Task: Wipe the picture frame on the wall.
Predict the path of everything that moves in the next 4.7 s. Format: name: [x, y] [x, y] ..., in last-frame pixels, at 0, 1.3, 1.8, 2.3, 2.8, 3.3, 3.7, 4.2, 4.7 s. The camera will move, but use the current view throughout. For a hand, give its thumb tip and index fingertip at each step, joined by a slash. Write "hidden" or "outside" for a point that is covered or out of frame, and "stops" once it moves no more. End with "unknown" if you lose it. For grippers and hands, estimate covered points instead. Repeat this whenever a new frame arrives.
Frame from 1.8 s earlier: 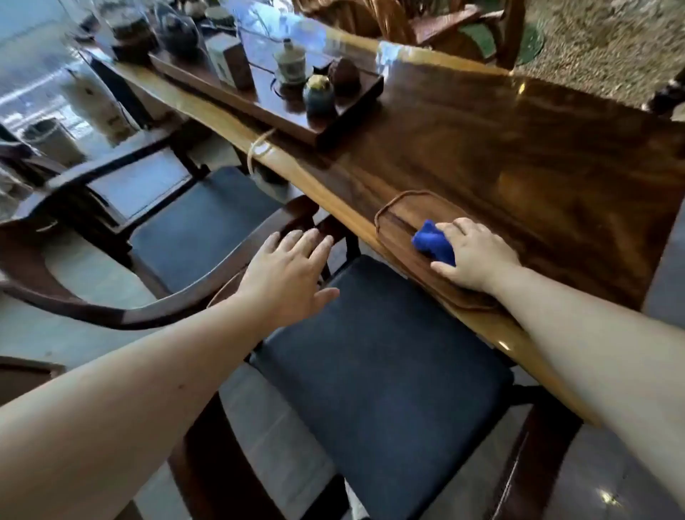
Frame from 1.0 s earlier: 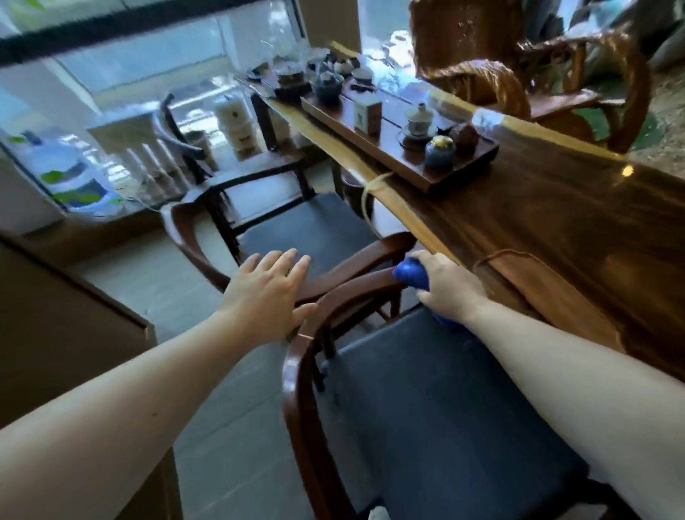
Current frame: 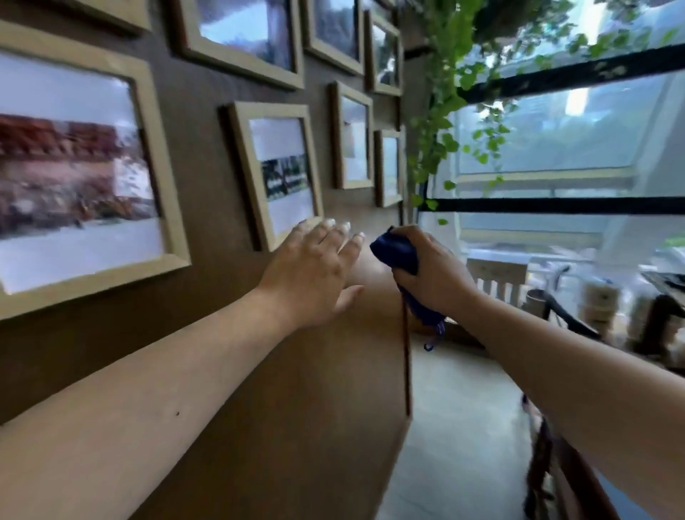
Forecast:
blue rag: [401, 261] outside [5, 155] [86, 188] [128, 226] [138, 253] [246, 201] [301, 153] [292, 155]
left hand: [364, 287]/[356, 230] outside outside outside outside outside [177, 197]/[152, 114] [269, 167]/[249, 99] [271, 180]/[251, 99]
right hand: [394, 269]/[393, 233] outside outside [72, 201]/[68, 156] [126, 243]/[117, 204] [139, 277]/[123, 247] [240, 208]/[234, 176] [295, 154]/[294, 129] [289, 162]/[287, 138]

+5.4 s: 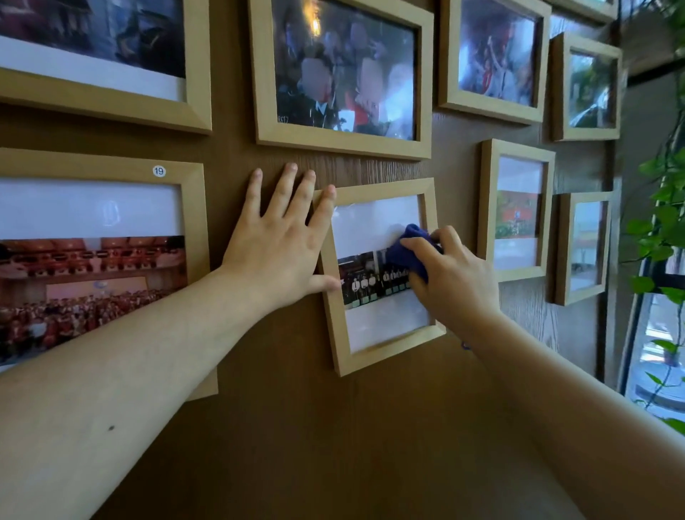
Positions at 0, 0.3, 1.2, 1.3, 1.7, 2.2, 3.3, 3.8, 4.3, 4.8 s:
blue rag: [409, 253] [365, 285] [431, 316] [433, 308] [457, 280] [533, 259] [543, 195] [540, 221] [534, 237] [513, 258]
left hand: [347, 280]/[328, 180] [346, 277]/[329, 179] [347, 282]/[328, 181] [349, 281]/[332, 179] [399, 269]/[395, 185] [476, 247]/[475, 176] [502, 209]/[506, 136] stops
right hand: [412, 271]/[410, 242] [371, 303]/[365, 270] [438, 335]/[429, 312] [437, 328]/[430, 300] [455, 295]/[451, 264] [525, 259]/[525, 231] [541, 196]/[541, 176] [537, 226]/[536, 204] [534, 249]/[527, 227] [516, 274]/[503, 255]

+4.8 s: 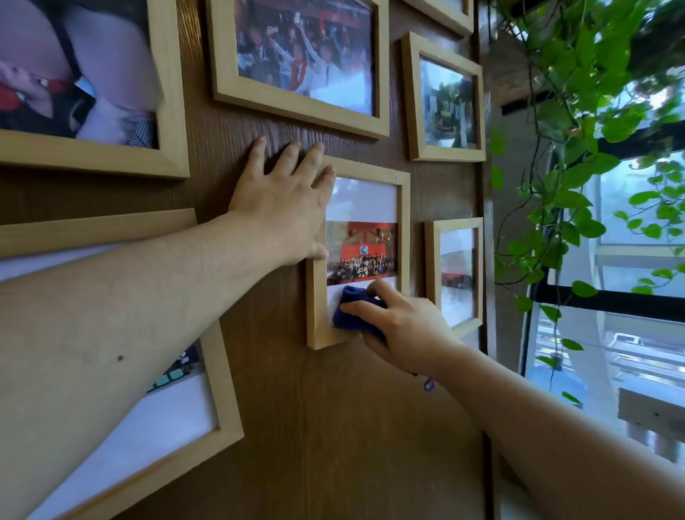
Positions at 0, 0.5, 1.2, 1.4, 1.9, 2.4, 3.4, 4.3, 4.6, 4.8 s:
blue rag: [358, 309] [441, 304] [475, 264] [458, 259] [468, 259] [455, 276] [458, 310] [462, 321] [480, 313] [488, 301]
left hand: [331, 248]/[333, 156] [357, 248]/[367, 167] [460, 254]/[459, 200] [458, 261]/[456, 204] [439, 263]/[453, 214] stops
right hand: [360, 331]/[346, 304] [439, 314]/[431, 288] [466, 258]/[469, 235] [450, 259]/[452, 234] [464, 255]/[466, 234] [449, 277]/[448, 253] [457, 317]/[450, 295] [466, 333]/[450, 318] [486, 320]/[469, 304] [493, 309]/[479, 292]

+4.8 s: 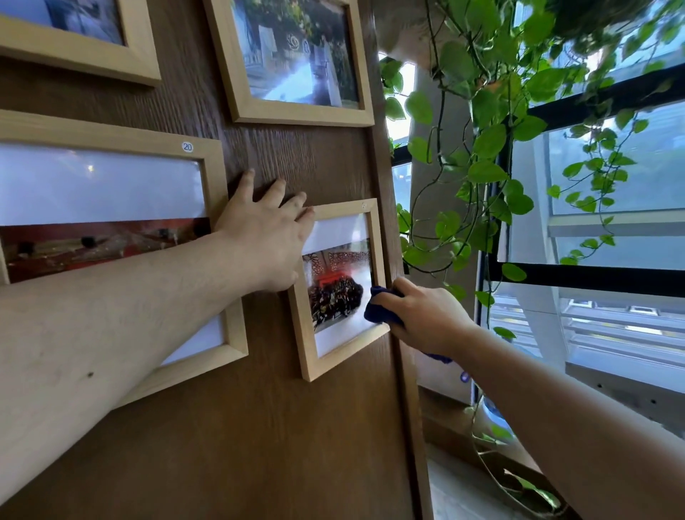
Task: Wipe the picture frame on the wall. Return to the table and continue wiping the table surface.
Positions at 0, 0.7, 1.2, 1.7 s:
blue rag: [382, 307] [501, 422] hidden hidden
left hand: [305, 266]/[315, 199] [412, 468]/[423, 362] unknown
right hand: [388, 318]/[373, 295] [509, 446]/[496, 365] unknown

